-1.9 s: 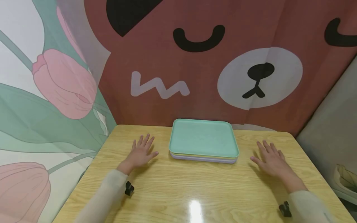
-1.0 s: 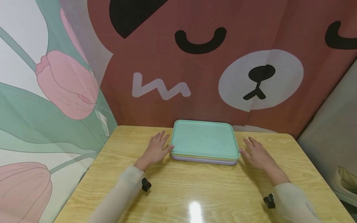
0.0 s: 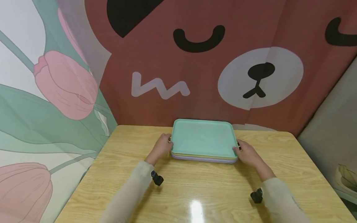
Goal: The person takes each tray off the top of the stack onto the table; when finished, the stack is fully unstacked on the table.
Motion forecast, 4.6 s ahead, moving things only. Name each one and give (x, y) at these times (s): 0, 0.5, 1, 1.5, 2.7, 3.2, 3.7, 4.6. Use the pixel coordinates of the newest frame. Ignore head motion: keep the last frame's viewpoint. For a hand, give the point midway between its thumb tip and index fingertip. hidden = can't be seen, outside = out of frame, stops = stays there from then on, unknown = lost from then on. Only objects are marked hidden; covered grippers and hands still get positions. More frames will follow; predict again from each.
mint green tray: (204, 138) (202, 136) (192, 135) (175, 135) (155, 133) (149, 133) (140, 132) (139, 139)
left hand: (173, 139) (172, 135) (163, 134) (146, 135) (125, 133) (117, 133) (108, 134) (107, 140)

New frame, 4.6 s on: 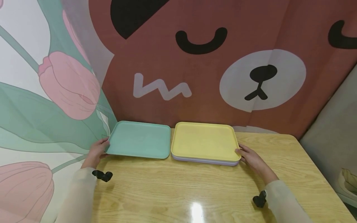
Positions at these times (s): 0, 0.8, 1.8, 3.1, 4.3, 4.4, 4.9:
yellow tray: (205, 141) (205, 141) (205, 141) (205, 141) (196, 144) (194, 145) (182, 151)
left hand: (109, 140) (127, 137) (168, 136) (176, 141) (167, 144) (164, 146) (152, 152)

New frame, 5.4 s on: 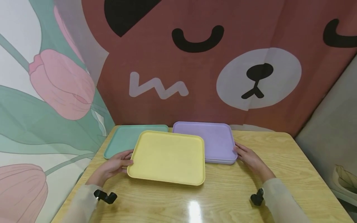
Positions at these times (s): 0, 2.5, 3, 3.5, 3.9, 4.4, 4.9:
yellow tray: (168, 157) hidden (121, 190) stops

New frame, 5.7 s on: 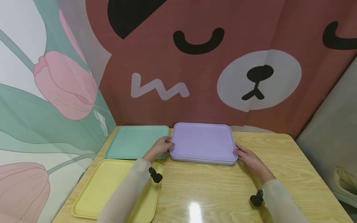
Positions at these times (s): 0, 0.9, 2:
purple tray: (203, 142) (203, 141) (211, 141)

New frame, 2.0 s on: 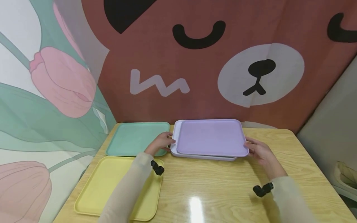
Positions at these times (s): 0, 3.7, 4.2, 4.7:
purple tray: (212, 138) (277, 146) (273, 148) (273, 148)
right hand: (244, 140) (321, 151) unknown

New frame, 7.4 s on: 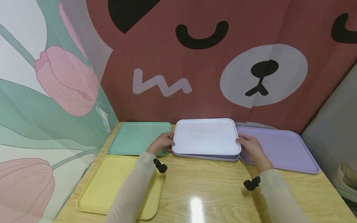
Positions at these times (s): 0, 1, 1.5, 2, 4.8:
white tray: (206, 137) (214, 142) (219, 149) (229, 158) hidden
right hand: (238, 137) (249, 142) (255, 150) (267, 159) unknown

